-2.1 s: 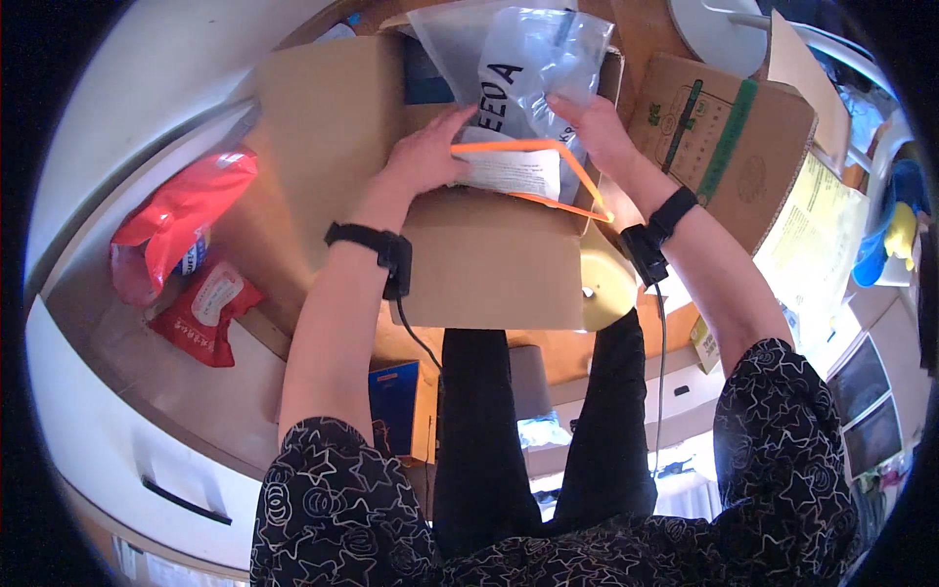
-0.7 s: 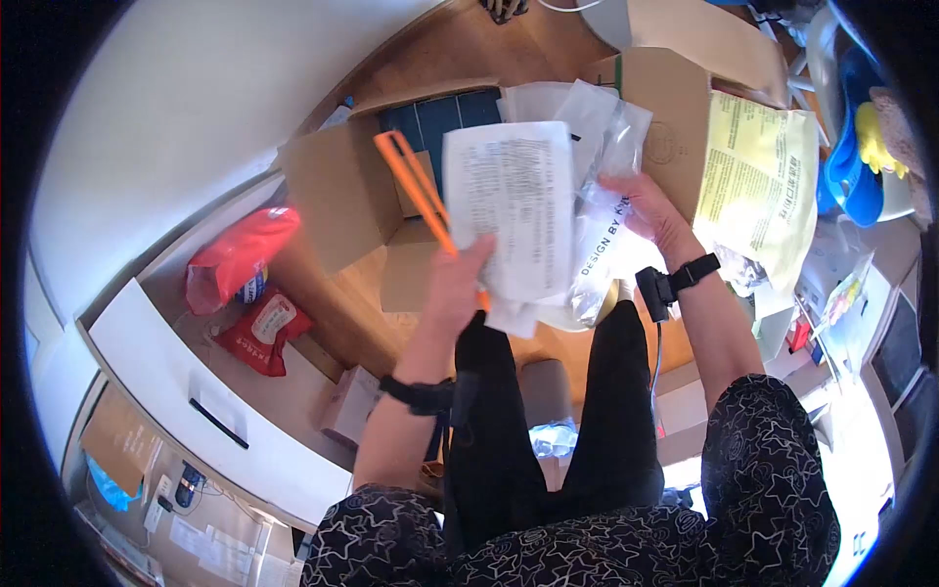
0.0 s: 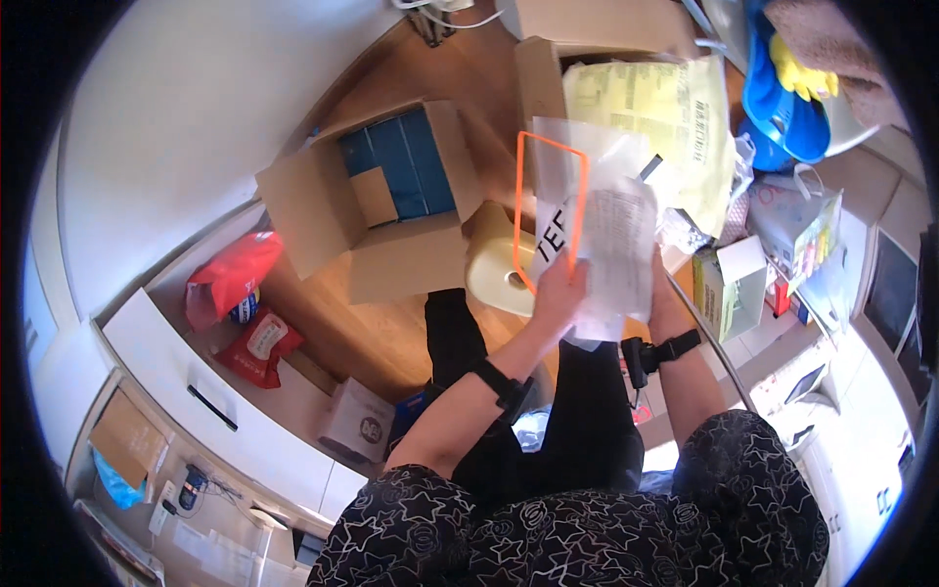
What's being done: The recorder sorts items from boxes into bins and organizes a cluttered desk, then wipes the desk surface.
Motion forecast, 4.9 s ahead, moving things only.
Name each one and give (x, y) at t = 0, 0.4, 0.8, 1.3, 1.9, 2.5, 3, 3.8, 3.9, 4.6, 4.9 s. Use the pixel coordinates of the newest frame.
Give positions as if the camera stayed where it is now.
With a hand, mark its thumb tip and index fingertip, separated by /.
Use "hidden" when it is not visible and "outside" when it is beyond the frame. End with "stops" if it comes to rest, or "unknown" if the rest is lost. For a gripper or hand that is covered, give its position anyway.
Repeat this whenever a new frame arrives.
clear TEEDA plastic bag: (580, 198) (658, 284) (660, 327) (605, 440) (651, 416) (605, 398) (631, 407) (720, 476) (725, 476) (764, 370) (760, 308)
orange rectangular plastic frame: (550, 217) (532, 287) (484, 319) (501, 407) (493, 337) (465, 175) (494, 319) (649, 475) (660, 476) (748, 372) (729, 356)
white printed paper sheet: (613, 257) (578, 284) (529, 308) (539, 398) (542, 306) (527, 159) (526, 370) (634, 502) (640, 505) (725, 411) (720, 390)
left hand: (582, 261)/(579, 255) (568, 306)/(570, 284) (514, 336)/(515, 312) (527, 434)/(541, 411) (537, 343)/(527, 313) (512, 186)/(507, 184) (503, 364)/(505, 354) (626, 502)/(633, 489) (633, 505)/(640, 492) (728, 407)/(726, 393) (719, 390)/(716, 377)
right hand: (620, 240)/(610, 227) (673, 293)/(656, 264) (685, 326)/(665, 305) (611, 441)/(608, 414) (663, 412)/(660, 399) (617, 406)/(613, 397) (640, 415)/(638, 402) (686, 491)/(690, 479) (686, 492)/(690, 481) (758, 381)/(760, 372) (759, 326)/(759, 314)

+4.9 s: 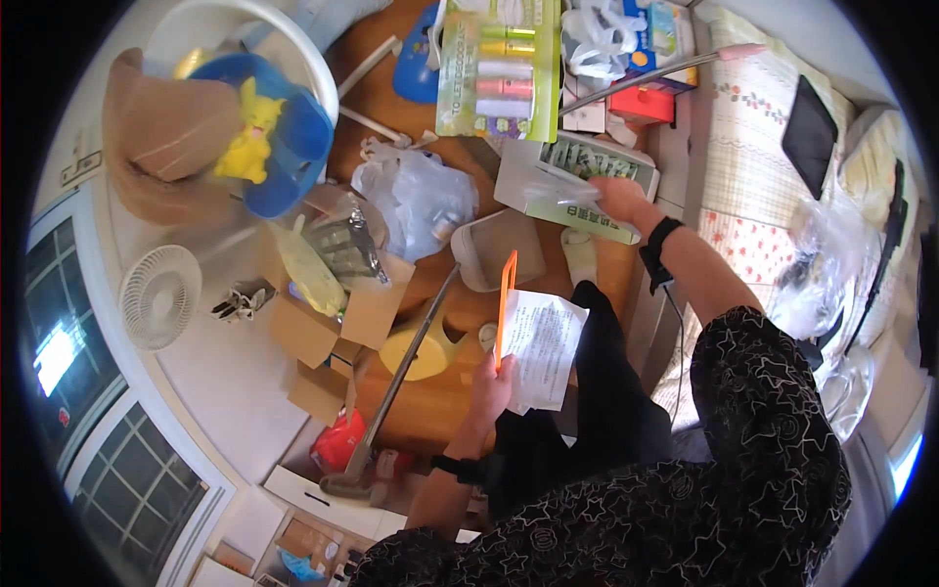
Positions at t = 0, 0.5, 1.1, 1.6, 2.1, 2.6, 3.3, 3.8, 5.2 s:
clear TEEDA plastic bag: (565, 191) (595, 169) (584, 181) stops
orange rectangular plastic frame: (506, 311) (498, 300) (510, 260) (498, 235) (486, 253) (529, 219) (510, 238) (456, 231) (458, 236)
white printed paper sheet: (541, 348) (535, 326) (547, 284) (534, 250) (598, 250) (527, 248) (543, 275) (451, 197) (480, 208)
left hand: (511, 358)/(507, 346) (515, 339)/(512, 333) (526, 295)/(522, 288) (518, 263)/(519, 256) (489, 270)/(495, 276) (532, 275)/(531, 268) (421, 196)/(415, 193) (489, 284)/(491, 273) (397, 240)/(392, 238)
right hand: (600, 200)/(592, 187) (627, 148)/(629, 132) (608, 188)/(596, 172) (542, 247)/(527, 247) (602, 239)/(590, 240) (527, 247)/(529, 247) (546, 274)/(542, 264) (450, 210)/(452, 205) (478, 192)/(490, 195)

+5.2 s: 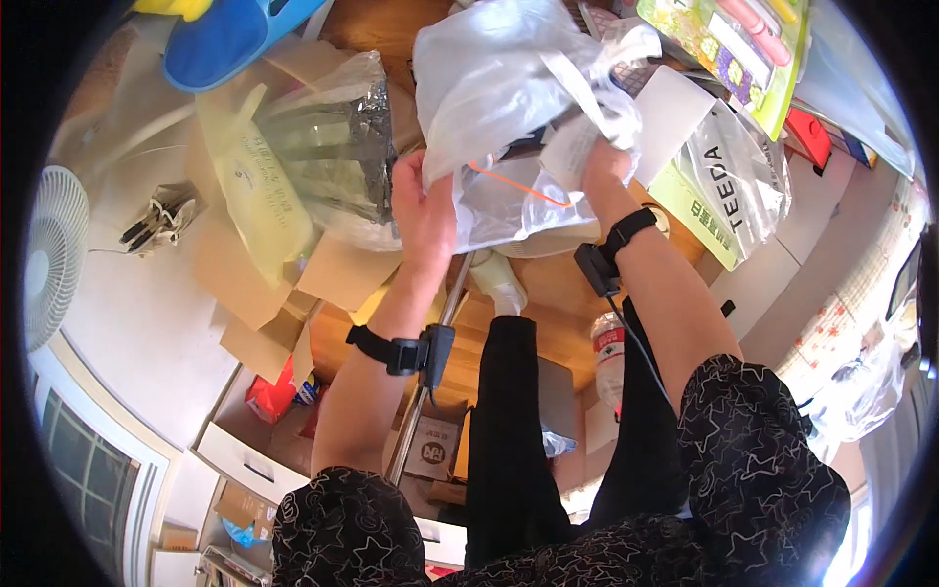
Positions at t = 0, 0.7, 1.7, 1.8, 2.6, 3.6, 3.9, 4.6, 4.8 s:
orange rectangular plastic frame: (521, 176) (548, 134) (691, 289) (684, 289) (726, 340) (543, 505) (415, 552) (386, 573) (352, 571)
white printed paper sheet: (577, 150) (524, 133) hidden hidden hidden hidden hidden hidden hidden
white plastic shopping bag: (514, 117) (518, 117) (583, 160) (562, 146) (501, 58) stops
left hand: (448, 167)/(434, 157) (471, 155)/(439, 140) (548, 263)/(579, 229) (509, 235)/(529, 200) (656, 234)/(642, 201) (462, 492)/(442, 462) (398, 538)/(376, 522) (373, 559)/(376, 551) (387, 553)/(386, 544)
right hand: (581, 125)/(588, 134) (555, 141)/(541, 149) (727, 312)/(710, 311) (721, 317)/(702, 320) (745, 373)/(729, 373) (594, 538)/(612, 519) (445, 583)/(442, 566) (349, 584)/(352, 575) (315, 581)/(321, 574)

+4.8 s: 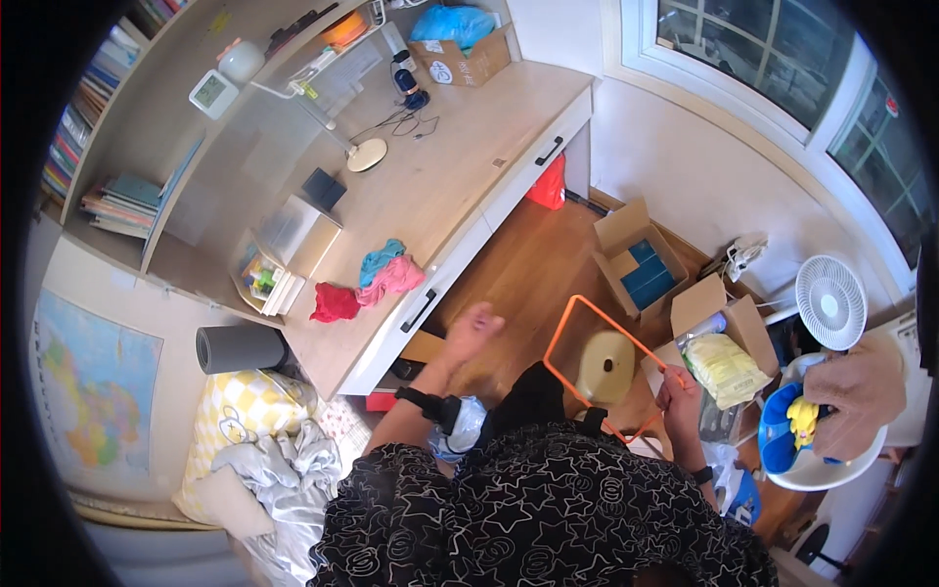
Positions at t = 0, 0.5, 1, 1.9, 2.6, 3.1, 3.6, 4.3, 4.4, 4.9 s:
orange rectangular plastic frame: (610, 368) (605, 331) (572, 277) (636, 232) (640, 218) (618, 214) (632, 225) (629, 233) (630, 233) (625, 214)
pink and teal cleaning cloths: (389, 271) (385, 254) (452, 130) (432, 158) (551, 66) (508, 137) (570, 71) (551, 91) (565, 74) (538, 125)
left hand: (497, 323)/(486, 310) (418, 259)/(394, 250) (484, 141)/(471, 132) (455, 173)/(447, 167) (568, 80)/(565, 75) (512, 170)/(511, 157) (582, 84)/(579, 80) (552, 115)/(558, 104) (569, 92)/(573, 85) (539, 156)/(541, 143)
right hand: (666, 373)/(657, 372) (649, 318)/(643, 323) (604, 249)/(601, 257) (658, 205)/(656, 212) (669, 205)/(665, 211) (646, 198)/(643, 204) (662, 211)/(658, 218) (660, 219)/(655, 226) (661, 220)/(656, 227) (653, 199)/(650, 205)

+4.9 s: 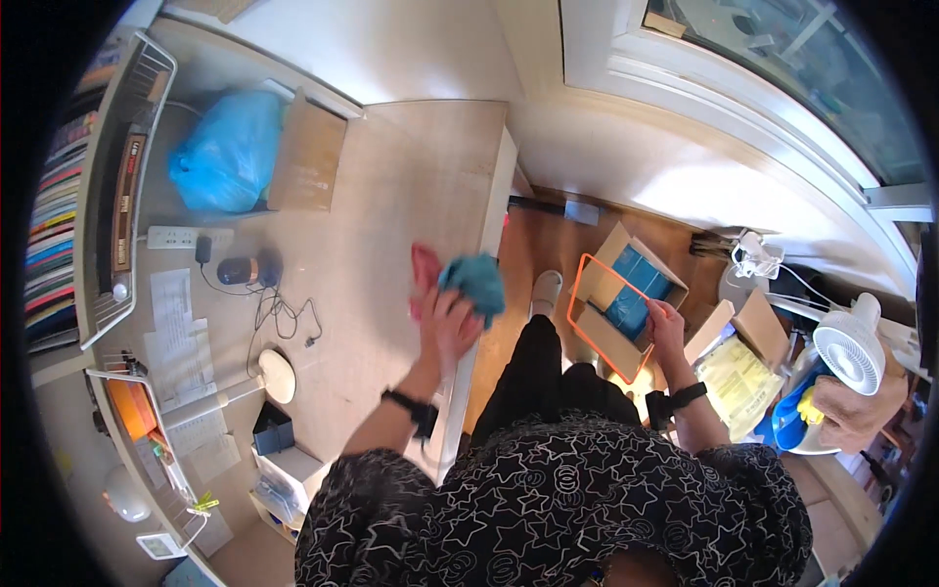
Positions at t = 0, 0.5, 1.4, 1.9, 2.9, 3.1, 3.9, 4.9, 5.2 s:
orange rectangular plastic frame: (613, 318) (626, 341) (642, 318) (665, 335) (636, 294) (634, 282) stops
pink and teal cleaning cloths: (456, 289) (438, 118) (372, 152) (426, 287) (411, 380) (412, 373) (393, 385) (361, 375) (384, 445)
left hand: (478, 323)/(473, 305) (466, 125)/(456, 115) (395, 158)/(386, 144) (443, 315)/(431, 296) (439, 413)/(433, 395) (441, 408)/(433, 394) (410, 474)/(389, 470) (414, 484)/(395, 479) (398, 512)/(382, 512)
right hand: (652, 301)/(646, 305) (668, 329)/(661, 332) (670, 319)/(662, 325) (687, 341)/(680, 344) (664, 317)/(673, 323) (625, 309)/(641, 302) (407, 421)/(383, 405) (378, 394)/(358, 391) (411, 461)/(389, 464)

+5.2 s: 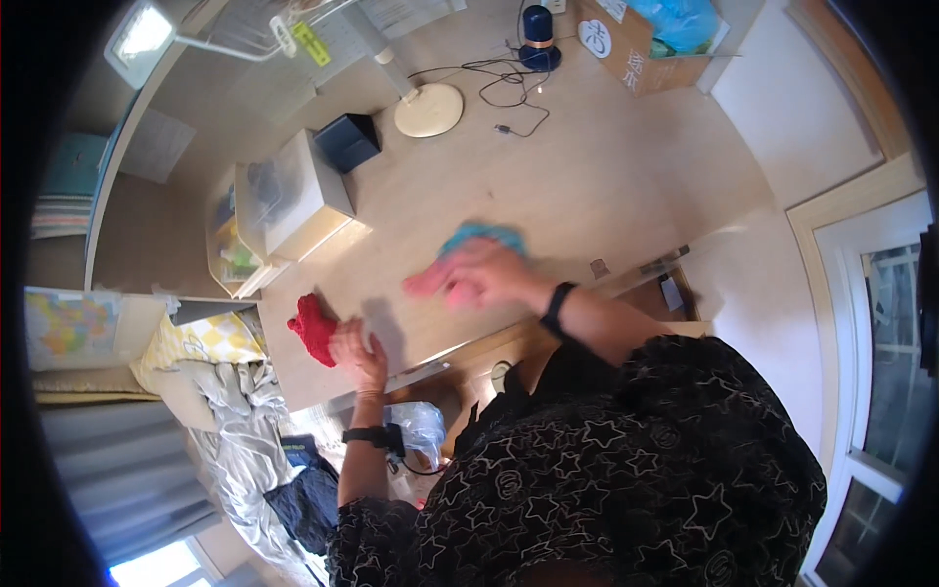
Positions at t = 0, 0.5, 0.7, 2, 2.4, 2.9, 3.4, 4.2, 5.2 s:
pink and teal cleaning cloths: (469, 261) (653, 156) (494, 173) (601, 112) (392, 254) (270, 372) (446, 289) (597, 157) (597, 157)
red cloth: (314, 329) (318, 314) (333, 310) (376, 283) (376, 339) (338, 473) (285, 369) stops
left hand: (371, 335)/(358, 318) (339, 322)/(318, 319) (355, 323)/(334, 315) (400, 293)/(380, 288) (386, 355)/(373, 344) (343, 481)/(335, 480) (285, 369)/(276, 372) (297, 244)/(298, 254) (305, 236)/(303, 246)
right hand: (472, 300)/(451, 281) (633, 165)/(639, 137) (484, 209)/(473, 187) (589, 125)/(592, 94) (417, 288)/(391, 253) (298, 387)/(281, 386) (478, 316)/(453, 296) (456, 169)/(452, 133) (381, 150)/(379, 127)

